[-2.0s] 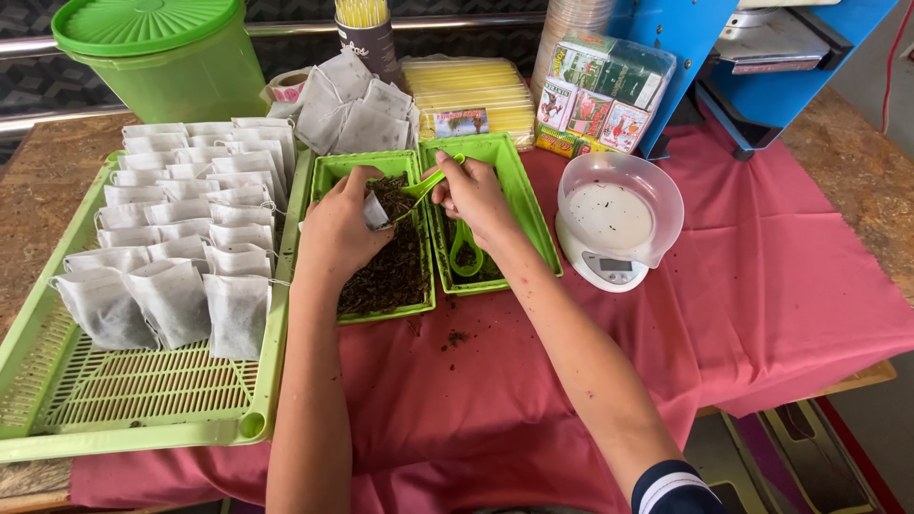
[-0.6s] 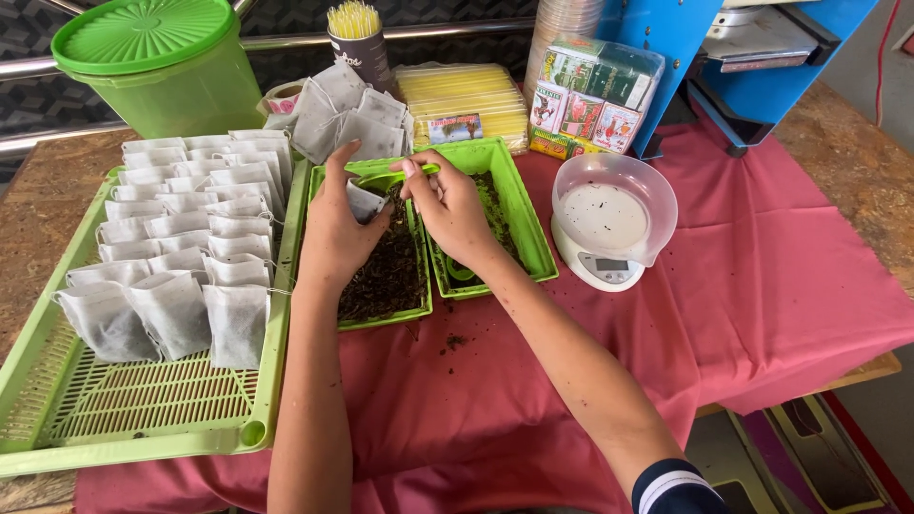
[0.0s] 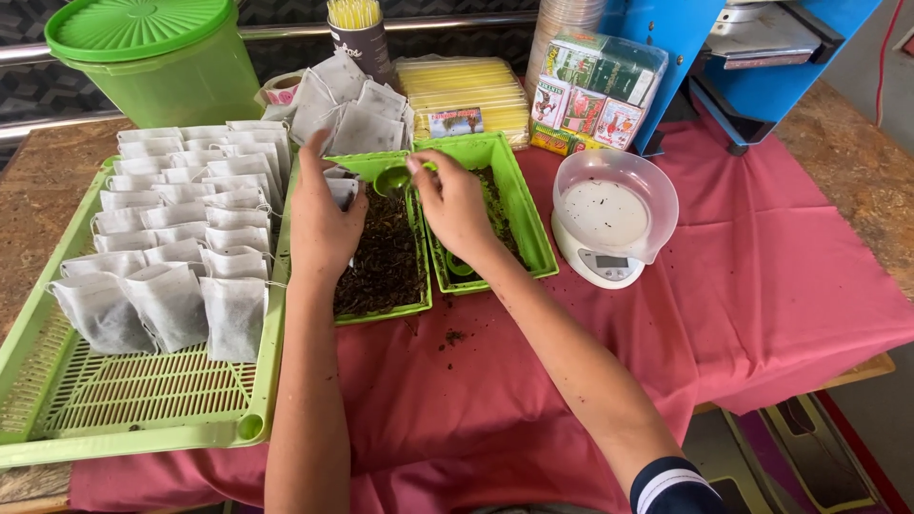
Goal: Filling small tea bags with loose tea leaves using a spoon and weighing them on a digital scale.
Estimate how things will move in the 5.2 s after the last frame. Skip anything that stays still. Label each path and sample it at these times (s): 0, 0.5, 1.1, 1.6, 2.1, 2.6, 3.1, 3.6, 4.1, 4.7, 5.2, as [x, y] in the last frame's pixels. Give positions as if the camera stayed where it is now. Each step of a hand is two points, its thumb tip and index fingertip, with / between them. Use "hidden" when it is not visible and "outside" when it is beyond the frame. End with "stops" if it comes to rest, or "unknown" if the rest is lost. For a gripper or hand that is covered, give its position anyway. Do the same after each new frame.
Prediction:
green plastic spoon: [403, 176] [390, 208] [404, 213] [433, 182] [437, 187] [427, 195] [398, 187] [402, 159] [406, 204] [388, 223] [388, 223]
white drawstring tea bag: [343, 194] [361, 190] [342, 182] [365, 204] [375, 211] [378, 218] [369, 206] [357, 197] [350, 195] [358, 201] [368, 218]
left hand: [360, 185]/[321, 121] [372, 202]/[342, 141] [346, 193]/[327, 153] [378, 219]/[355, 159] [387, 221]/[371, 155] [393, 235]/[374, 164] [394, 218]/[359, 148] [385, 202]/[344, 137] [373, 198]/[337, 132] [398, 182]/[333, 119] [378, 178]/[336, 128]
right hand: [414, 167]/[408, 160] [392, 191]/[394, 198] [423, 178]/[413, 213] [474, 140]/[455, 181] [473, 143]/[457, 185] [451, 151]/[442, 192] [410, 166]/[400, 181] [432, 148]/[412, 147] [419, 171]/[417, 176] [371, 230]/[377, 225] [373, 220]/[369, 204]

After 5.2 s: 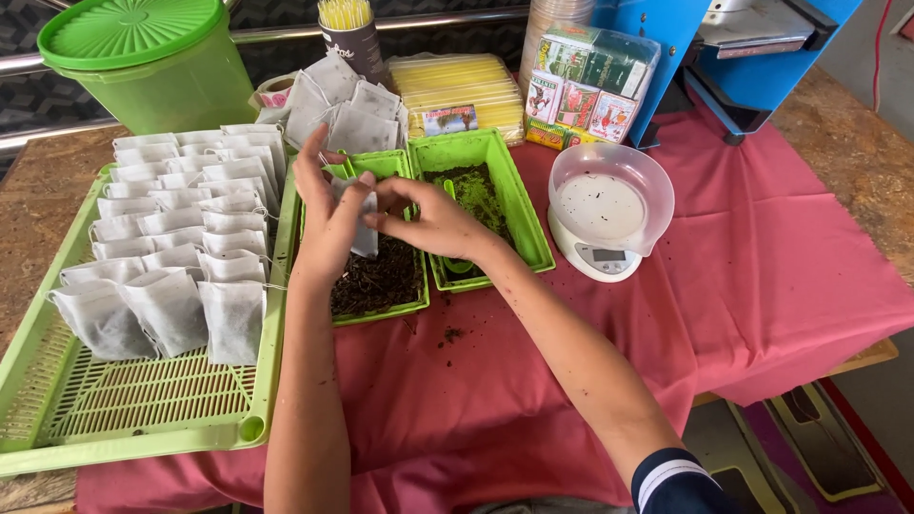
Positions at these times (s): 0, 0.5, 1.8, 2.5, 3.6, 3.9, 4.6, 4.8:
white drawstring tea bag: [360, 217] [372, 176] [369, 174] [377, 184] [389, 169] [386, 167] [376, 151] [374, 151]
left hand: [368, 177]/[325, 128] [402, 183]/[384, 181] [349, 164]/[348, 170] [367, 174]/[364, 165] [389, 180]/[368, 154] [389, 179]/[368, 156] [384, 174]/[372, 169] [382, 175]/[371, 169]
right hand: [365, 219]/[361, 203] [401, 168]/[396, 157] [381, 206]/[385, 182] [384, 206]/[384, 187] [397, 185]/[390, 138] [396, 184]/[389, 139] [395, 184]/[388, 162] [392, 189]/[386, 163]

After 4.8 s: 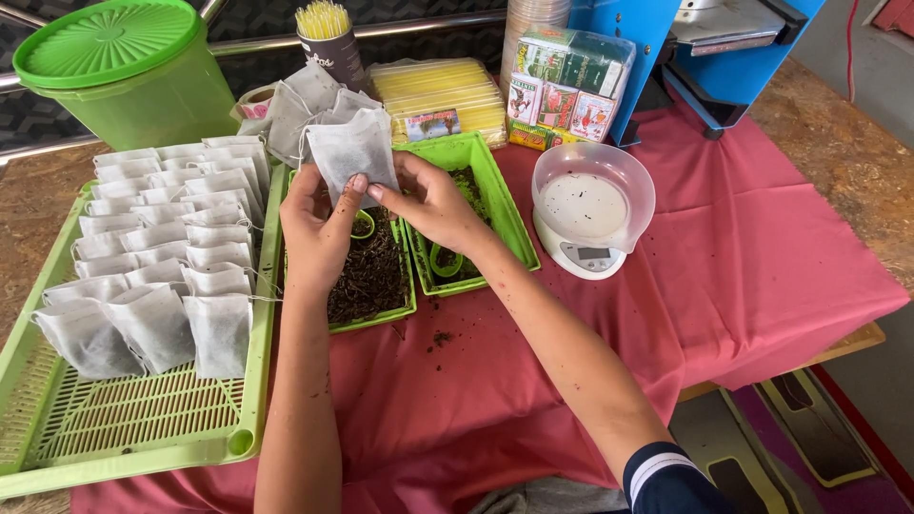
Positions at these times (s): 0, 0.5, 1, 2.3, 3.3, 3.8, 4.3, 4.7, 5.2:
white drawstring tea bag: [353, 156] [337, 154] [341, 154] [350, 156] [607, 139] [575, 157] stops
left hand: [362, 179]/[351, 174] [346, 180]/[339, 179] [351, 179]/[338, 190] [359, 180]/[345, 190] [601, 161]/[577, 154] [553, 160]/[522, 132] [529, 157]/[512, 141] [535, 163]/[528, 145] [540, 166]/[543, 148]
right hand: [372, 192]/[366, 167] [373, 269]/[371, 203] [597, 303]/[602, 269] [663, 339]/[637, 330] [659, 337]/[633, 330] [659, 345]/[630, 331] [642, 314]/[635, 311] [680, 255]/[663, 241] [671, 250]/[656, 236]

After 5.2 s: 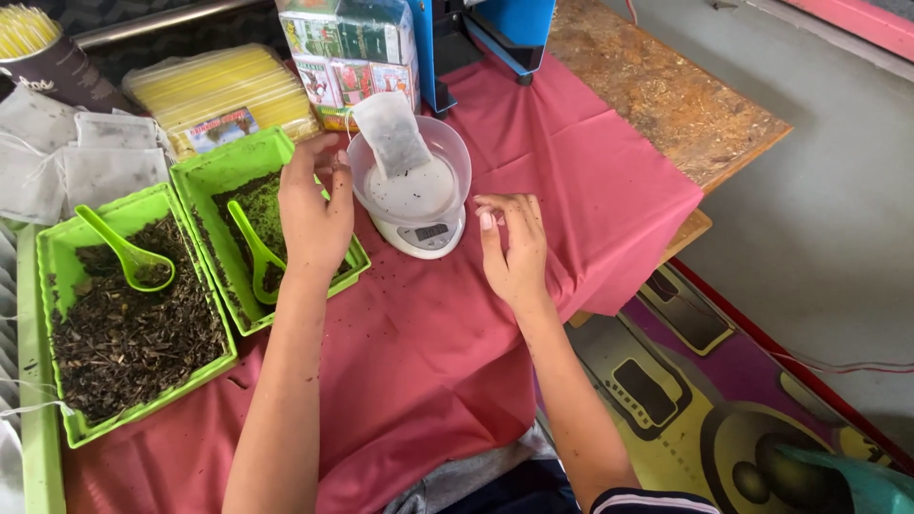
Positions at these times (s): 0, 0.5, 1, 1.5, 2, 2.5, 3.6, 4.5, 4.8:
white drawstring tea bag: [391, 134] [391, 134] [391, 134] [388, 126] [225, 174] [151, 237] [132, 221] outside outside
left hand: [339, 156]/[337, 135] [345, 163]/[343, 139] [330, 158]/[329, 133] [359, 99]/[353, 92] [174, 137]/[177, 149] [103, 224]/[100, 214] [140, 234]/[146, 250] outside outside
right hand: [488, 213]/[474, 201] [487, 213]/[476, 202] [469, 222]/[473, 196] [464, 238]/[464, 203] [226, 147]/[230, 48] [151, 228]/[158, 194] [153, 226]/[154, 210] [164, 195]/[145, 220] [168, 192]/[151, 218]

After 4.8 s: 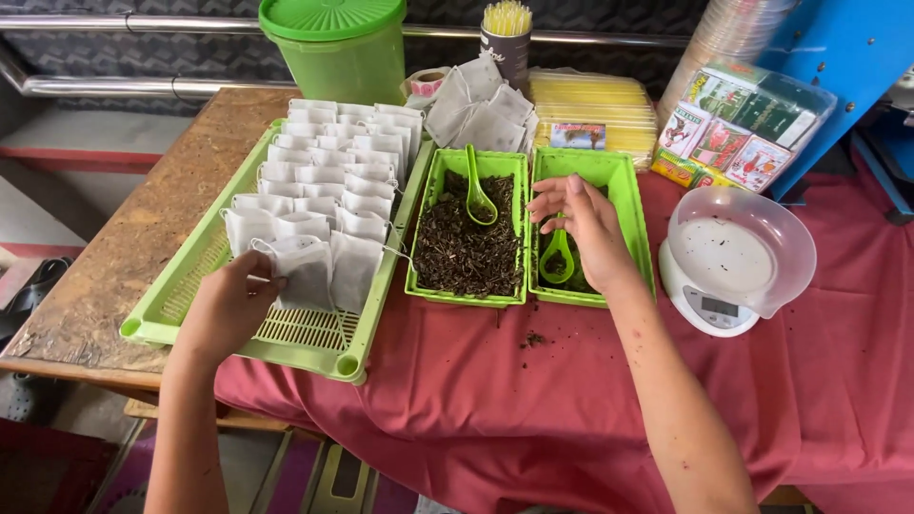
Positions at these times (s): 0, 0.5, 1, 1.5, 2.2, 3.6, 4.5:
white drawstring tea bag: [301, 273] [341, 288] [329, 292] stops
left hand: [282, 288]/[278, 273] [322, 299]/[312, 286] [367, 201]/[356, 187] [428, 83]/[418, 75] [533, 184]/[517, 190] [510, 192]/[521, 186] [522, 195]/[529, 192]
right hand: [573, 178]/[535, 187] [570, 180]/[535, 188] [582, 174]/[544, 184] [562, 183]/[526, 192] [565, 189]/[583, 167] [542, 207]/[545, 202] [555, 200]/[551, 187]

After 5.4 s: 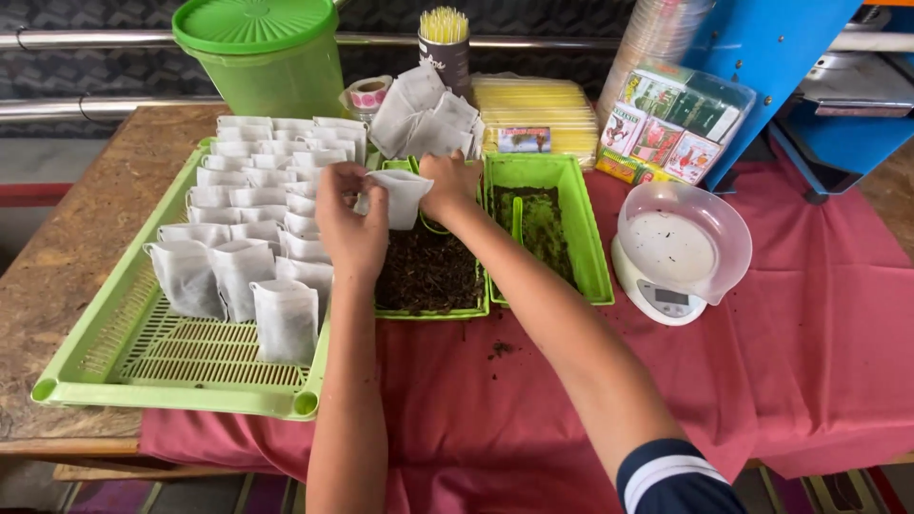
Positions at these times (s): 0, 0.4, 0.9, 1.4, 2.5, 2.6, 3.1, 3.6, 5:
green plastic spoon: [426, 207] [431, 167] [438, 204] [450, 204] [522, 188] [526, 190] [523, 194] [526, 191] [551, 184]
white drawstring tea bag: [398, 197] [412, 206] [376, 190] [395, 192] [452, 219] [453, 220] [446, 217] [452, 222] [455, 223]
left hand: [369, 185]/[361, 176] [392, 196]/[385, 184] [338, 183]/[337, 173] [358, 177]/[369, 165] [437, 203]/[446, 201] [442, 206]/[449, 203] [428, 199]/[438, 186] [424, 187]/[439, 175] [436, 195]/[434, 190]
right hand: [419, 186]/[426, 181] [426, 166]/[432, 157] [439, 199]/[438, 185] [444, 187]/[450, 186] [551, 156]/[548, 174] [555, 158]/[550, 177] [547, 159]/[542, 178] [549, 155]/[542, 172] [572, 150]/[579, 180]

